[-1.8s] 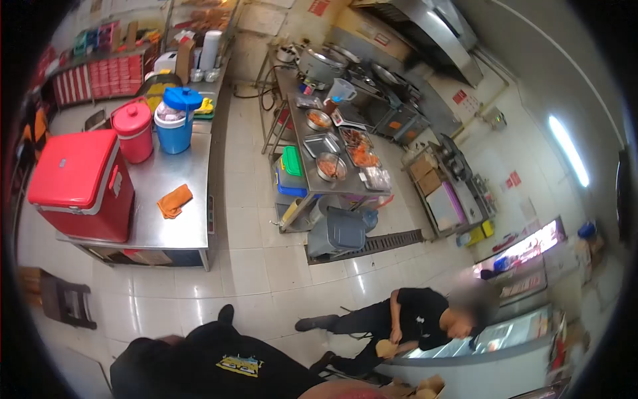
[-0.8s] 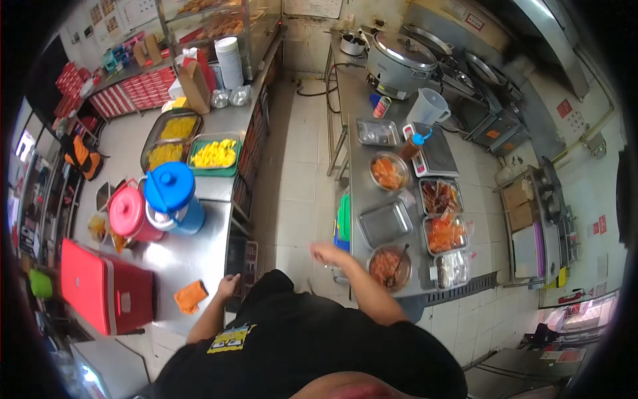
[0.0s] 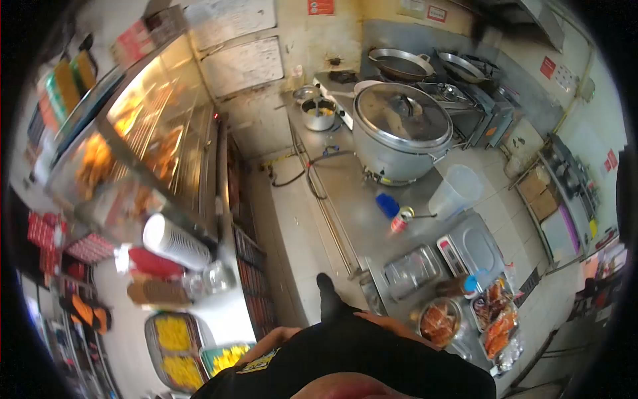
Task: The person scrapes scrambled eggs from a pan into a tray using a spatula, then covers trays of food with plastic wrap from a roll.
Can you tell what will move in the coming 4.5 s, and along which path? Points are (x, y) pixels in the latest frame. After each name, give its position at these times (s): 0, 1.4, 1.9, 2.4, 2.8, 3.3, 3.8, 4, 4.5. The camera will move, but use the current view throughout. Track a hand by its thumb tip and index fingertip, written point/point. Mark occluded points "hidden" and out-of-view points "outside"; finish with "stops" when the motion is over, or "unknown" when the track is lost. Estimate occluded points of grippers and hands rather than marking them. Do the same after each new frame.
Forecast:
blue-grey spatula: hidden (318, 87) (342, 84) (366, 81) (373, 84) (361, 88) (376, 78) (375, 91) (383, 73)
left hand: (301, 330)/(304, 334) (289, 114)/(289, 117) (342, 88)/(341, 93) (345, 93)/(342, 95) stops
right hand: (357, 323)/(350, 313) (318, 95)/(320, 97) (363, 78)/(364, 81) (365, 82)/(366, 85) (371, 84)/(372, 87) (360, 86)/(362, 90) (374, 77)/(375, 81) (374, 90)/(376, 93) (385, 72)/(388, 74)

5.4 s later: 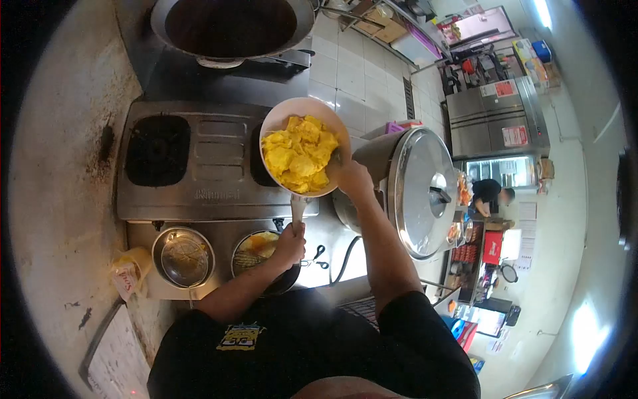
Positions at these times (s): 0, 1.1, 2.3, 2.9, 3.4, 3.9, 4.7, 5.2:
blue-grey spatula: (336, 160) (331, 154) (329, 153) (357, 203) (410, 304) (419, 324) (391, 347) (388, 359)
batch of scrambled eggs: (299, 154) (301, 150) (304, 150) (312, 152) stops
left hand: (304, 223)/(303, 231) (302, 225)/(301, 232) (288, 238)/(272, 237) (284, 229)/(276, 226) (327, 242)/(324, 227) (359, 293)/(358, 285) (402, 331)/(399, 329) outside
right hand: (342, 169)/(345, 171) (350, 168)/(349, 170) (344, 172)/(344, 173) (359, 242)/(362, 229) (400, 322)/(402, 311) (409, 340)/(409, 332) (384, 355)/(381, 351) (382, 366)/(378, 363)

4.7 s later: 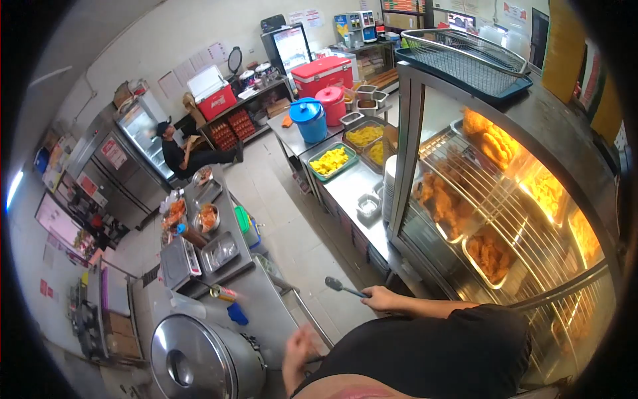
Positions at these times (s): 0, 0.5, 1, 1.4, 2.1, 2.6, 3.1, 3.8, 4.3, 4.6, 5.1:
blue-grey spatula: (347, 289) (367, 281) (376, 242) (365, 226) (365, 199) (370, 182) (354, 173) (290, 235) (275, 300) (283, 324) (279, 338)
blue tray with wire mesh basket: (465, 62) (465, 62) (452, 62) (330, 89) (323, 174) (346, 185) (353, 179) stops
left hand: (309, 332)/(311, 325) (367, 68)/(371, 75) (377, 34)/(380, 41) (260, 77)/(263, 78) (295, 178)/(298, 177) (323, 190)/(327, 190) (327, 197)/(330, 198) (316, 215)/(312, 218) (335, 249)/(337, 245) (350, 283)/(356, 275) outside
right hand: (360, 301)/(360, 294) (379, 293)/(379, 287) (388, 258)/(388, 252) (362, 230)/(362, 226) (357, 210)/(362, 213) (360, 188)/(365, 191) (334, 176)/(337, 180) (277, 228)/(276, 232) (267, 286)/(267, 289) (277, 309)/(275, 311) (283, 325)/(281, 322)

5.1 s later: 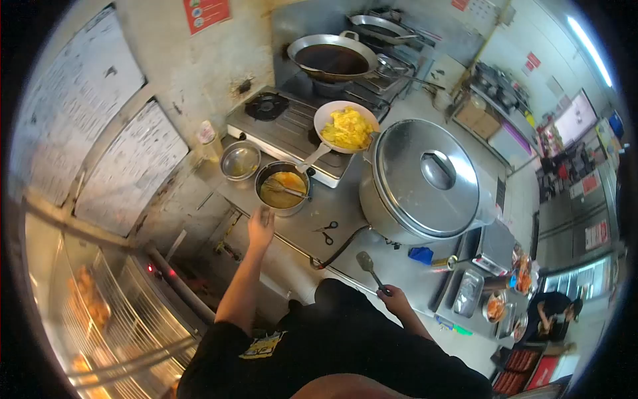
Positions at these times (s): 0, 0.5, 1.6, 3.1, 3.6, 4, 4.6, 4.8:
pink frying pan: (346, 127) (348, 124) (388, 72) outside outside outside outside outside
blue-grey spatula: (374, 274) (366, 257) (324, 322) outside outside outside outside outside
batch of scrambled eggs: (348, 130) (350, 127) (390, 78) outside outside outside outside outside
left hand: (274, 214)/(269, 211) (323, 161)/(319, 166) (295, 97)/(288, 101) (430, 395)/(431, 395) outside outside outside outside
right hand: (376, 292)/(379, 291) (365, 274)/(367, 277) (307, 325)/(305, 327) outside outside outside outside outside

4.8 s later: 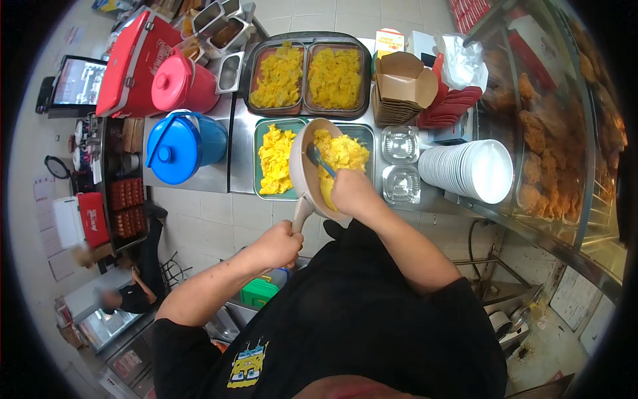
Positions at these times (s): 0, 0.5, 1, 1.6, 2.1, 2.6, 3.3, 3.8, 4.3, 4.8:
pink frying pan: (318, 168) (321, 170) (320, 168) (318, 169) (316, 172) (316, 173) (322, 171) (313, 178) (307, 180) (302, 184)
blue-grey spatula: (322, 163) (327, 168) (330, 177) (327, 171) (332, 160) (344, 164) (366, 207) (341, 165) (343, 160) (327, 179)
left hand: (301, 236)/(299, 240) (302, 233)/(299, 238) (296, 231)/(293, 237) (297, 234)/(295, 239) (291, 239)/(289, 244) (288, 236)/(286, 241) (290, 215)/(285, 220) (279, 223)/(276, 230) (273, 227)/(271, 237) (265, 236)/(265, 245)
right hand: (338, 184)/(340, 186) (343, 190)/(344, 194) (345, 197)/(345, 199) (338, 189)/(339, 191) (342, 179)/(342, 181) (359, 184)/(359, 187) (378, 223)/(378, 223) (357, 189)/(355, 188) (351, 180)/(353, 181) (338, 201)/(340, 198)

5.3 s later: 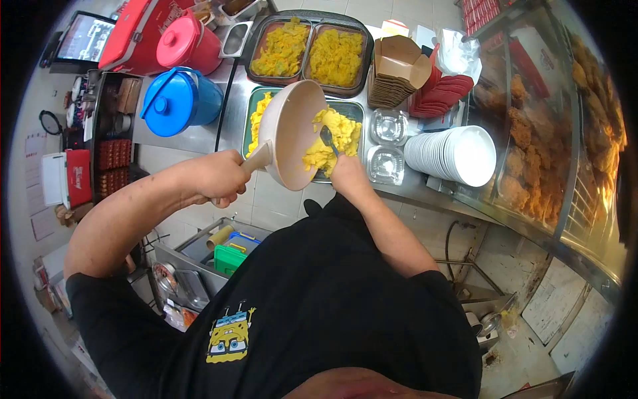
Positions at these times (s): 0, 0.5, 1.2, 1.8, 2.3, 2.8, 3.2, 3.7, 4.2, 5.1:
pink frying pan: (294, 135) (290, 140) (281, 134) (276, 137) (273, 139) (274, 130) (248, 128) (242, 145) (415, 325) (474, 377)
blue-grey spatula: (331, 144) (315, 138) (318, 160) (329, 157) (327, 151) (319, 136) (334, 146) (362, 232) (401, 322) (431, 355)
left hand: (241, 183)/(244, 185) (240, 187)/(238, 191) (231, 184)/(230, 188) (220, 187)/(221, 190) (216, 185)/(214, 191) (209, 180)/(207, 187) (185, 173)/(186, 179) (147, 206)/(161, 196) (321, 347)/(329, 334) (479, 354)/(479, 352)
right hand: (341, 164)/(343, 165) (323, 159)/(325, 159) (329, 186)/(332, 177) (349, 190)/(342, 169) (344, 185)/(342, 165) (335, 169)/(334, 149) (338, 175)/(345, 158) (352, 254)/(363, 246) (383, 328)/(388, 325) (425, 355)/(419, 354)

